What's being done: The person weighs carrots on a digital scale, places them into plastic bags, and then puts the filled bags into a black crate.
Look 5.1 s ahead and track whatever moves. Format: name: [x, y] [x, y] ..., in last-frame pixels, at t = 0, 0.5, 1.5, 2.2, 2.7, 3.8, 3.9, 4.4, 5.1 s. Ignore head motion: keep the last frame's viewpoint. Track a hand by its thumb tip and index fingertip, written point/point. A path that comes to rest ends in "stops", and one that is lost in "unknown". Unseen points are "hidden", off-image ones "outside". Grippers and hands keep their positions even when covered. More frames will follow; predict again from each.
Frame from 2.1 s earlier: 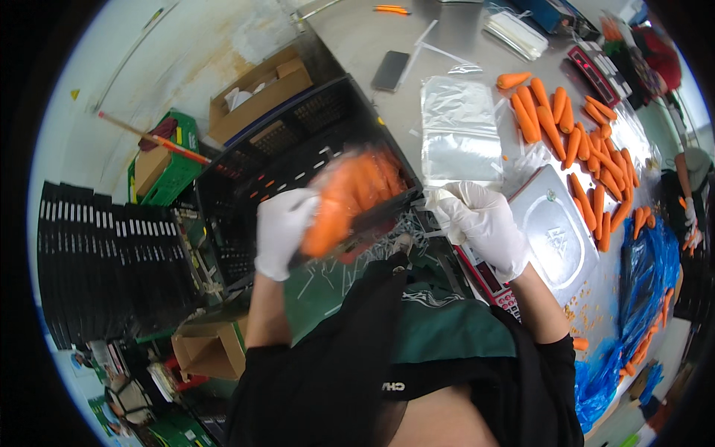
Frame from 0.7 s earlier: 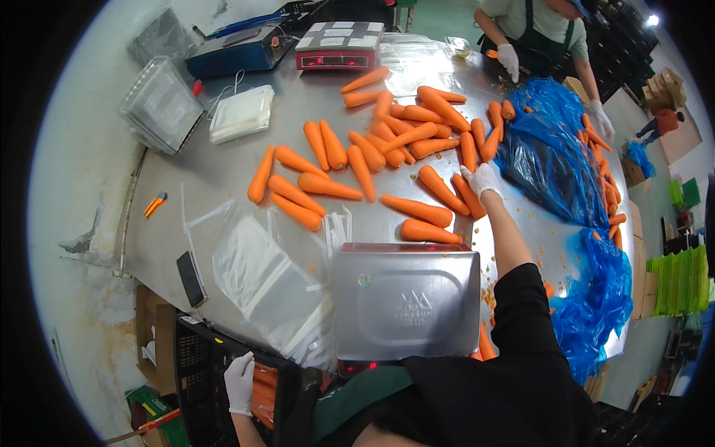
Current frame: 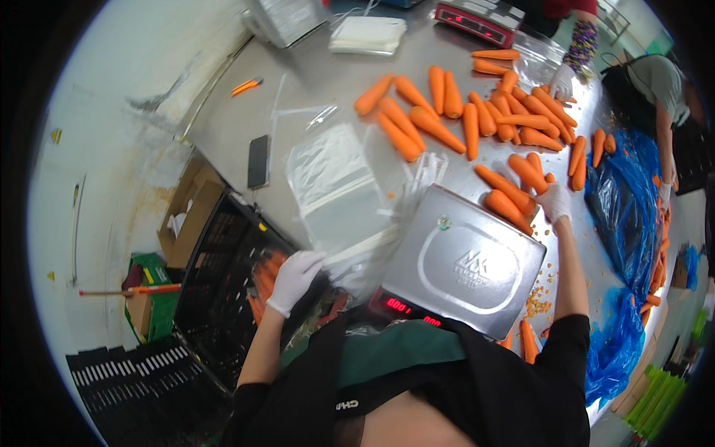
pair of carrots: hidden [500, 260] [359, 266] [458, 323] [477, 263] [471, 261] [471, 261] [468, 256] [478, 235]
clear plastic bag: [338, 190] [338, 186] [302, 158] [469, 251] [481, 253] [467, 260] [464, 261] [455, 261] [455, 256]
carrot: hidden [564, 328] [564, 328] [564, 328] [564, 328] [439, 298] [441, 274] [429, 269] [434, 251]
left hand: [319, 262]/[322, 254] [342, 217]/[342, 216] [283, 169]/[284, 163] [467, 303]/[477, 296] [426, 297]/[440, 267] [421, 287]/[428, 270] [419, 290]/[426, 272] [416, 279]/[414, 285] [393, 283]/[394, 288]
right hand: [539, 195]/[547, 191] [487, 286]/[500, 280] [360, 301]/[365, 292] [444, 339]/[471, 326] [453, 285]/[471, 278] [427, 316]/[433, 311] [428, 299]/[431, 298] [484, 293]/[483, 295] [487, 310]/[477, 317]

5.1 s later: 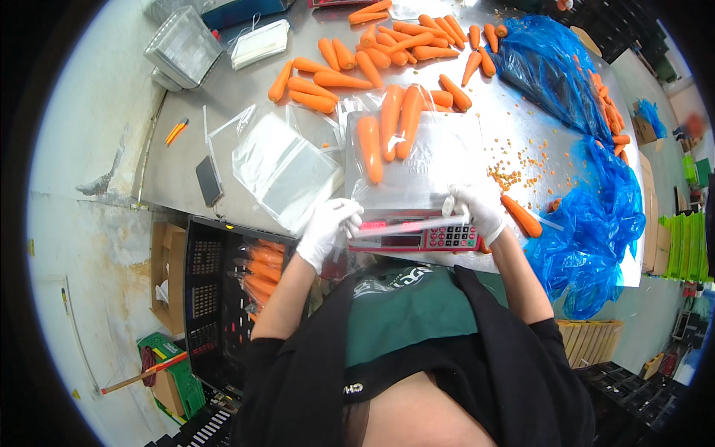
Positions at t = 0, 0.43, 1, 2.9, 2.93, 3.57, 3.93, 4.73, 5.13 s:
pair of carrots: [401, 121] [409, 132] [409, 134] [417, 101] [413, 94] [391, 148] [389, 148] [377, 157] [287, 281]
clear plastic bag: [394, 151] [399, 159] [407, 168] [417, 90] [413, 81] [387, 151] [384, 149] [348, 160] [253, 303]
carrot: [370, 148] [377, 158] [378, 160] hidden hidden [357, 147] [356, 146] [347, 145] hidden
left hand: [355, 204]/[359, 210] [371, 230]/[370, 221] [418, 270]/[424, 259] [332, 79]/[338, 77] [331, 86]/[337, 85] [346, 176]/[348, 184] [353, 171]/[342, 157] [320, 187]/[307, 174] [269, 286]/[265, 284]
right hand: [452, 185]/[447, 197] [449, 223]/[452, 242] [450, 229]/[443, 244] [490, 79]/[484, 92] [486, 86]/[480, 96] [434, 169]/[437, 187] [446, 169]/[453, 173] [398, 181]/[404, 181] [242, 239]/[264, 250]

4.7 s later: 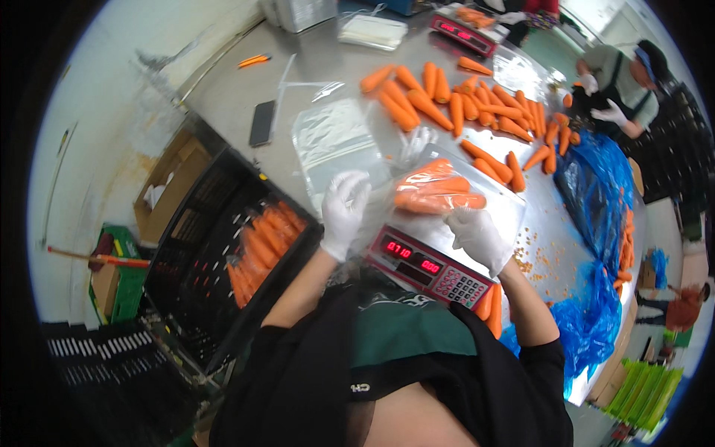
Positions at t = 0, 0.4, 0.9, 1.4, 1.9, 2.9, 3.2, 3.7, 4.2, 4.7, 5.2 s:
pair of carrots: [440, 196] [316, 259] [277, 270] [253, 276] [238, 280] hidden hidden hidden hidden hidden hidden
clear plastic bag: [433, 190] [286, 267] [226, 284] [223, 281] [220, 277] hidden hidden hidden [237, 257] stops
long carrot: [488, 160] [488, 160] [488, 160] [488, 160] [488, 160] [488, 160] [482, 168] [528, 185] [482, 208] [482, 200] [374, 177]
carrot: [515, 171] [515, 171] [515, 171] [515, 171] [515, 171] [515, 171] [515, 171] [489, 139] [470, 204] [461, 198] [368, 171]
clear plastic bag: hidden hidden hidden hidden hidden [344, 145] [344, 145] [344, 145] [344, 145] [343, 151] [321, 128]
left hand: [377, 193]/[373, 175] [287, 256]/[283, 252] [235, 292]/[232, 293] [263, 281]/[258, 287] [232, 293]/[237, 296] [294, 185]/[298, 178] [433, 148]/[444, 143] [475, 151]/[489, 132] [453, 221]/[459, 201] [334, 152]/[334, 148] [309, 149]/[311, 153]
right hand: [445, 225]/[448, 227] [305, 203]/[314, 224] [283, 251]/[296, 262] [269, 294]/[277, 293] [256, 309]/[266, 294] [455, 163]/[458, 165] [512, 185]/[520, 190] [531, 185]/[524, 198] [462, 225]/[501, 209] [457, 220]/[485, 215] [367, 187]/[361, 193]

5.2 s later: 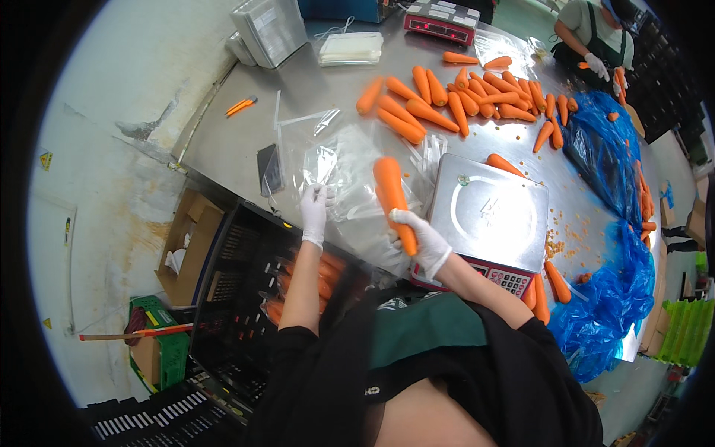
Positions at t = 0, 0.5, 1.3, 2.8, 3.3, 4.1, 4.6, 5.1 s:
long carrot: [398, 201] [454, 214] [490, 213] [491, 199] [491, 199] [488, 160] [480, 187] [481, 187]
carrot: [392, 199] [436, 223] [508, 205] [507, 204] [507, 204] [503, 163] [498, 183] [498, 182]
clear plastic bag: [330, 162] [348, 125] [509, 192] [498, 187] [491, 206] [489, 187] [475, 209] [478, 208]
carrot: [543, 136] [543, 136] [543, 136] [532, 258] [470, 206] [474, 154] [468, 177] [469, 178]
left hand: [323, 186]/[326, 190] [380, 131]/[381, 129] [488, 228]/[503, 197] [468, 219]/[469, 207] [443, 230]/[440, 212] [435, 202]/[437, 208] [442, 269]/[442, 263] [485, 300]/[493, 292]
right hand: [396, 215]/[390, 221] [441, 262]/[453, 229] [486, 235]/[506, 223] [539, 285]/[538, 297] [499, 246]/[495, 258] [525, 215]/[518, 224] [503, 272]/[501, 290] [496, 278]/[493, 295]

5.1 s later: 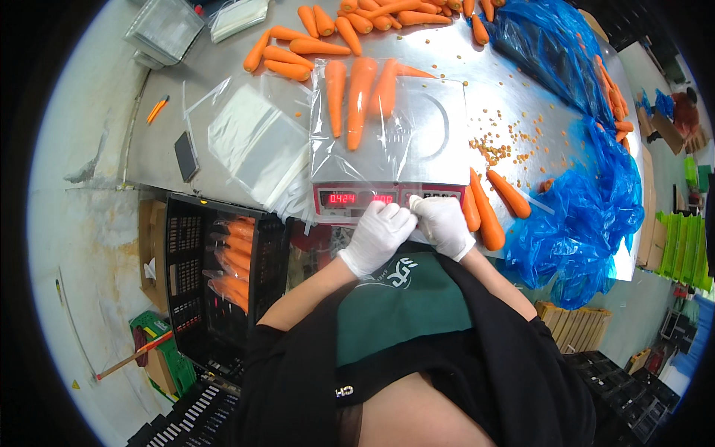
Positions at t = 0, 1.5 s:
carrot: [384, 89] [390, 111]
left hand: [401, 229]/[409, 219] [375, 148]/[379, 118]
right hand: [412, 200]/[412, 222] [420, 175]/[433, 146]

